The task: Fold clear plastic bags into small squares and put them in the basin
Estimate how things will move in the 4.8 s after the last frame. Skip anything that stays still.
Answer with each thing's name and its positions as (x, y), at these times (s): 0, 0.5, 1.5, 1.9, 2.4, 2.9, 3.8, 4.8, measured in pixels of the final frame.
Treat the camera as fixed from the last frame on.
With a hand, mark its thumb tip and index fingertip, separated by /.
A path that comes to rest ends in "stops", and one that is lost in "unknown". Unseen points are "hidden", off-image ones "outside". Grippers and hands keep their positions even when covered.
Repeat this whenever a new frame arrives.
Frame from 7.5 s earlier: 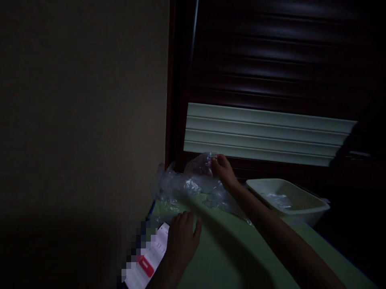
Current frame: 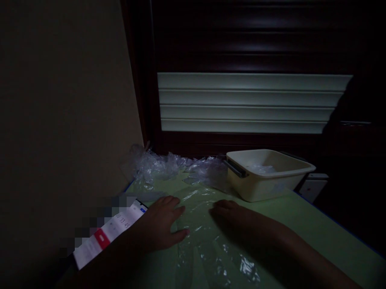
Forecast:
clear plastic bag: (205, 237) (204, 224) (199, 221) (198, 222) (199, 224) (203, 222) stops
left hand: (185, 232)/(185, 212) (184, 238)/(186, 221) (182, 241)/(187, 238) (184, 233)/(183, 229) (186, 234)/(184, 231) (186, 235)/(189, 243) (196, 253)/(193, 248) (198, 245)/(191, 249)
right hand: (225, 220)/(210, 214) (203, 283)/(193, 269) (196, 225)/(203, 226) (205, 229)/(200, 214) (204, 229)/(201, 235) (224, 247)/(204, 248) (213, 245)/(203, 251) (210, 228)/(198, 213)

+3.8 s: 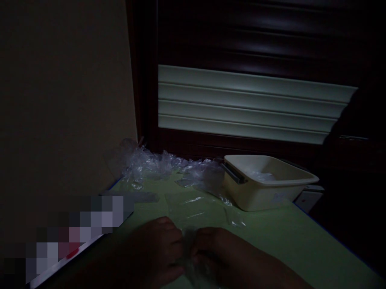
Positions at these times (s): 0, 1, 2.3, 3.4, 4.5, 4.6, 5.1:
clear plastic bag: (194, 231) (193, 231) (202, 234) (201, 241) (203, 246) (203, 245) (204, 240)
left hand: (181, 269)/(178, 262) (185, 259)/(175, 264) (194, 284)/(196, 270) (193, 281)/(190, 279) (199, 283)/(191, 271) outside/(192, 276) outside/(192, 279)
right hand: (201, 261)/(189, 269) (200, 239)/(188, 220) (231, 277)/(207, 253) (210, 246)/(207, 254) (210, 258)/(195, 246) (207, 262)/(194, 247) (219, 252)/(200, 249)

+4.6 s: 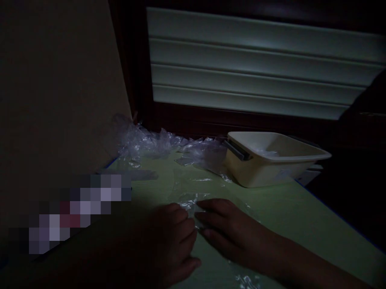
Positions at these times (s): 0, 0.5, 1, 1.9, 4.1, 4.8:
clear plastic bag: (202, 218) (203, 214) (203, 215) (200, 214) (200, 210) (199, 210)
left hand: (199, 261)/(191, 245) (197, 263)/(190, 247) (190, 245)/(189, 237) (190, 247)/(194, 248) (200, 237)/(197, 244) (192, 240)/(191, 251)
right hand: (206, 233)/(193, 220) (218, 224)/(198, 222) (222, 218)/(212, 221) (223, 236)/(216, 244) (215, 225)/(215, 229) (211, 229)/(219, 246)

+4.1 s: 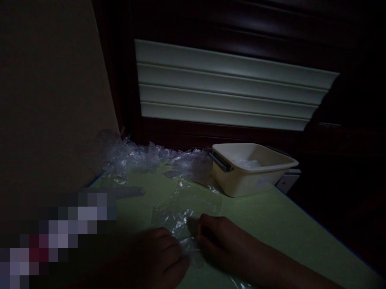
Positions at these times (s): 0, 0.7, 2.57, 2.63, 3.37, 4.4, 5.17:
left hand: (186, 256)/(184, 264) (180, 260)/(178, 274) unknown
right hand: (202, 241)/(203, 246) (196, 246)/(205, 264) (217, 284)/(201, 261) (214, 281)/(200, 264) (217, 280)/outside (208, 234)/(203, 237) (216, 255)/(198, 263)

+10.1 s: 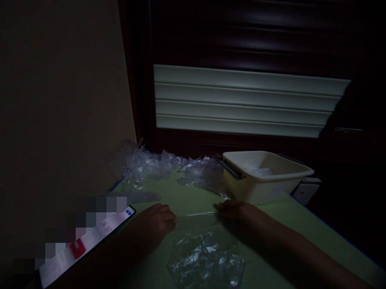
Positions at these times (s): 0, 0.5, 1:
left hand: (171, 225)/(173, 232) (167, 220)/(174, 230) (178, 219)/(179, 222)

